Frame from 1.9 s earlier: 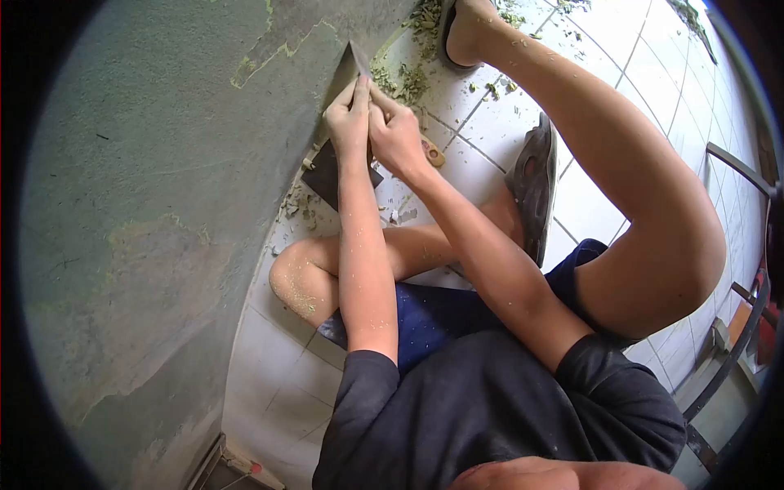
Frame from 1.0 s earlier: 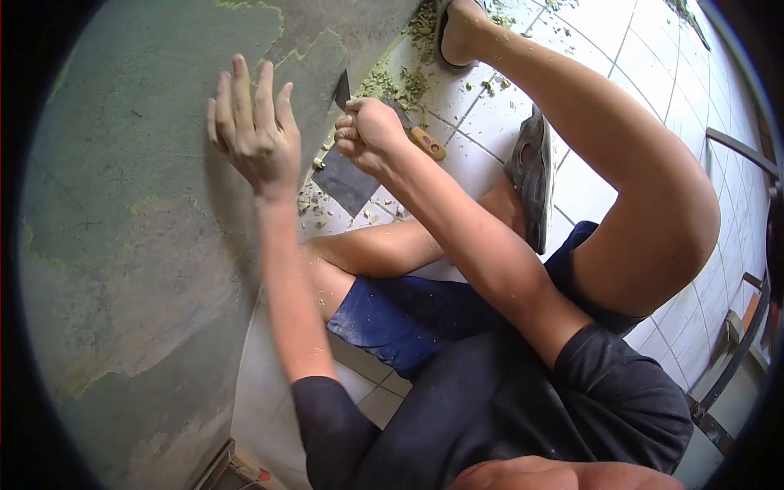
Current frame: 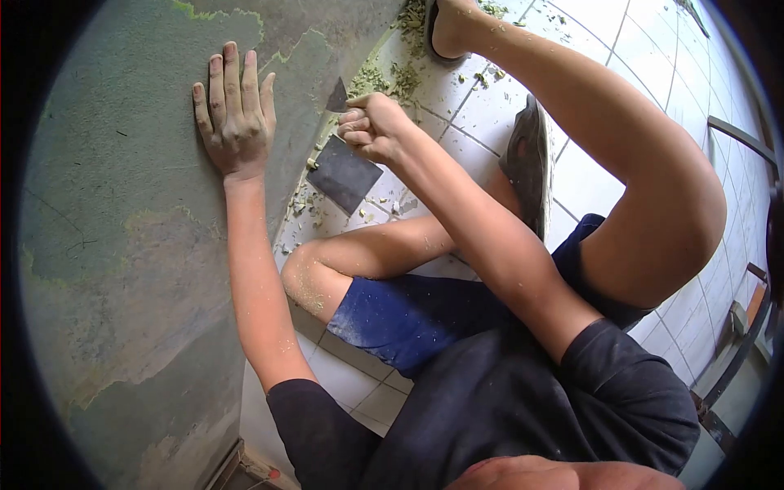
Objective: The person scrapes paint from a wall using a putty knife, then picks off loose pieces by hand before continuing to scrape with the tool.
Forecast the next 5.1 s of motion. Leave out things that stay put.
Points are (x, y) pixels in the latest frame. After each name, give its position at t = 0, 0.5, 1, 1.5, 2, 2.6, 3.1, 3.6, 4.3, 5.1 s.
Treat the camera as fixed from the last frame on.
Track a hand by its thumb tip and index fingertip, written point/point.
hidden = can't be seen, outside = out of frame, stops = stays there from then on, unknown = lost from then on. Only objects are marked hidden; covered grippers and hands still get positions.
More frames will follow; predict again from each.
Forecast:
wide-blade metal putty knife: (343, 104) (345, 115) (349, 112) (351, 135) (341, 120) (333, 110) (334, 118) (336, 117) (337, 117) (331, 114)
left hand: (268, 76)/(252, 54) (269, 77)/(252, 54) (269, 76)/(254, 56) (271, 99)/(241, 80) (278, 146)/(208, 163) unknown
right hand: (346, 102)/(359, 108) (347, 110)/(361, 117) (357, 105)/(368, 113) (355, 138)/(361, 142) (353, 132)/(360, 127) (348, 118)/(355, 116) (353, 126)/(358, 123) stops

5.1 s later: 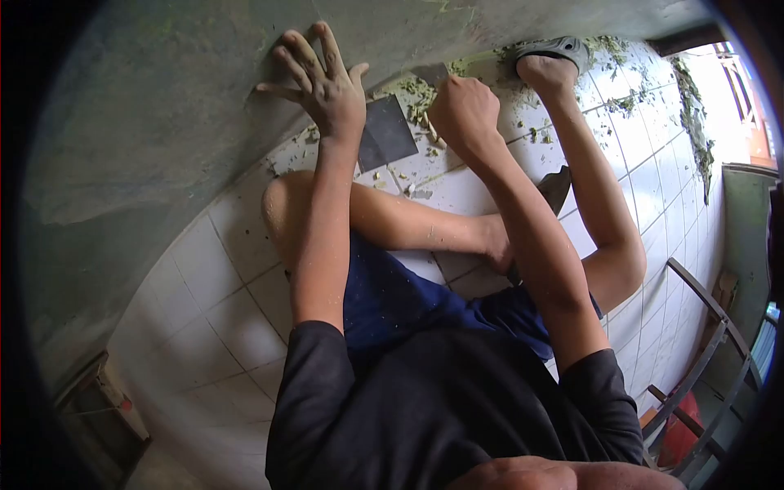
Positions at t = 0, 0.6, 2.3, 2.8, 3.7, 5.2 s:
wide-blade metal putty knife: (439, 78) (431, 79) (424, 78) (420, 82) (424, 76) (416, 84)
left hand: (372, 64)/(325, 23) (430, 83)/(429, 85) (427, 93)/(427, 84) (423, 96)/(424, 88) (428, 93)/(426, 81) (414, 97)/(416, 89)
right hand: (447, 103)/(449, 104) (428, 95)/(435, 100) (427, 94)/(436, 97) (423, 97)/(428, 102) (425, 93)/(435, 97) (416, 102)/(421, 106)

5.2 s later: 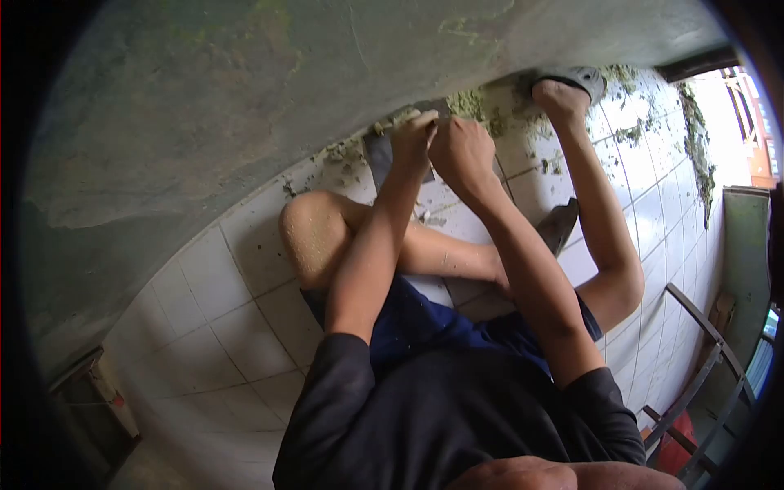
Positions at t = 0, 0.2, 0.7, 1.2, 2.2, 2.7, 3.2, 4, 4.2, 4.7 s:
wide-blade metal putty knife: (439, 114) (439, 113) (441, 109) (440, 110) (435, 112) (430, 116) (436, 116) (440, 109) (421, 108) (438, 112)
left hand: (435, 126)/(437, 117) (438, 127)/(440, 120) (435, 124)/(440, 115) (438, 126)/(439, 116) (437, 127)/(435, 122) (438, 133)/(432, 133) (437, 125)/(434, 121) (438, 121)/(437, 120) (428, 121)/(426, 124) (438, 117)/(433, 122)

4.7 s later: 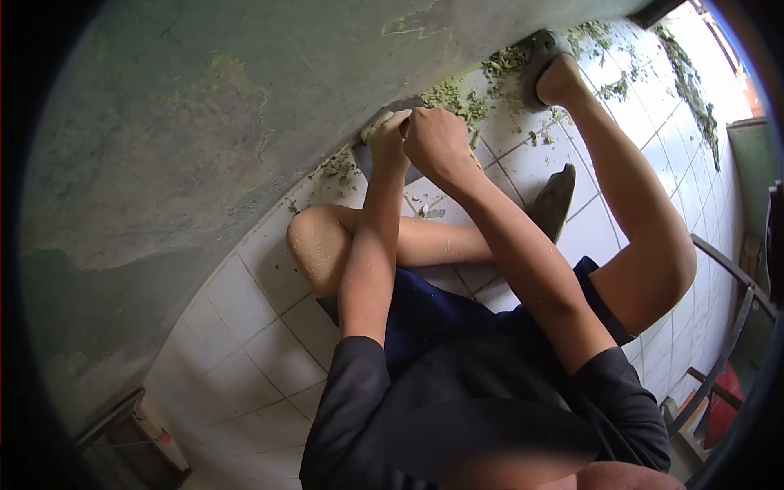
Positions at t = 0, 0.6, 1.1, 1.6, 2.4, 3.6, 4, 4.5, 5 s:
wide-blade metal putty knife: (410, 109) (429, 112) (395, 124) (389, 131) (410, 121) (399, 124) (390, 120) (393, 106) (384, 86)
left hand: (413, 114)/(410, 119) (423, 111)/(419, 110) (397, 129)/(394, 129) (385, 130)/(378, 141) (363, 128)/(363, 138) (395, 117)/(405, 127) (382, 108)/(392, 124) (390, 72)/(393, 79) (372, 63)/(371, 87)
right hand: (416, 131)/(421, 133) (422, 144)/(438, 123) (398, 154)/(398, 138) (397, 143)/(388, 131) (410, 136)/(404, 127) (398, 128)/(399, 130) (394, 137)/(376, 127) (399, 128)/(388, 153) (395, 117)/(388, 138)

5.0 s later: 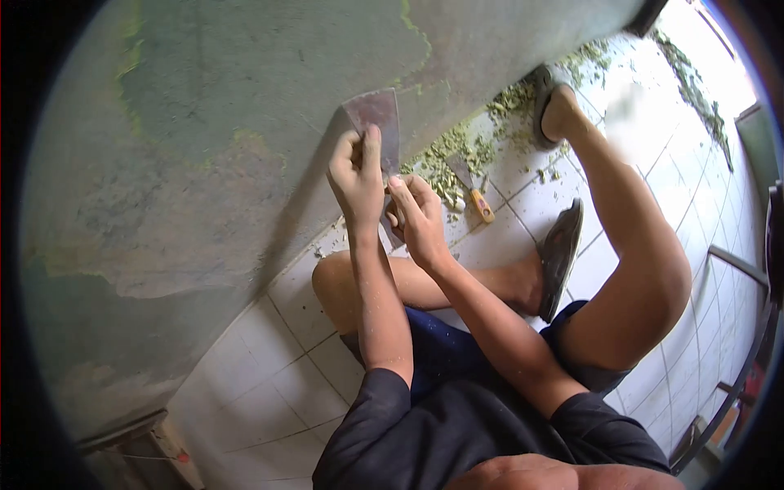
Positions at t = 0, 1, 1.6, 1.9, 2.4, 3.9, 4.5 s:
wide-blade metal putty knife: (385, 149) (296, 194) (292, 191) (289, 185) (286, 187) (291, 155) (277, 202)
left hand: (372, 129)/(374, 150) (274, 182)/(288, 194) (266, 175)/(280, 192) (262, 169)/(276, 189) (258, 163)/(275, 191) (268, 156)/(281, 173) (247, 191)/(268, 200)
right hand: (395, 178)/(392, 196) (315, 227)/(308, 239) (309, 223)/(308, 241) (305, 217)/(309, 235) (307, 212)/(307, 237) (321, 210)/(300, 217) (298, 230)/(302, 240)

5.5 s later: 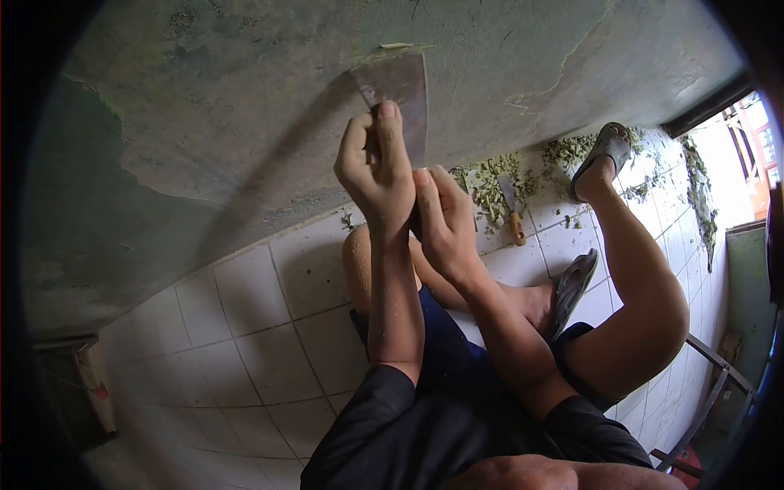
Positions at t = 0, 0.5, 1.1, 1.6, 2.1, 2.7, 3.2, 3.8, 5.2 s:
wide-blade metal putty knife: (409, 135) (396, 135) (396, 132) (382, 143) (406, 141) (410, 122) (526, 74) (427, 133) (417, 135)
left hand: (385, 108)/(395, 135) (371, 110)/(382, 137) (366, 104)/(379, 137) (351, 113)/(365, 140) (379, 107)/(391, 141) (390, 92)/(396, 130) (526, 50)/(509, 78) (418, 113)/(407, 150) (396, 115)/(409, 130)
right hand: (418, 175)/(415, 194) (407, 175)/(407, 200) (403, 176)/(398, 194) (390, 182)/(391, 207) (413, 179)/(413, 203) (418, 161)/(415, 185) (527, 125)/(484, 127) (430, 170)/(423, 198) (424, 174)/(416, 189)

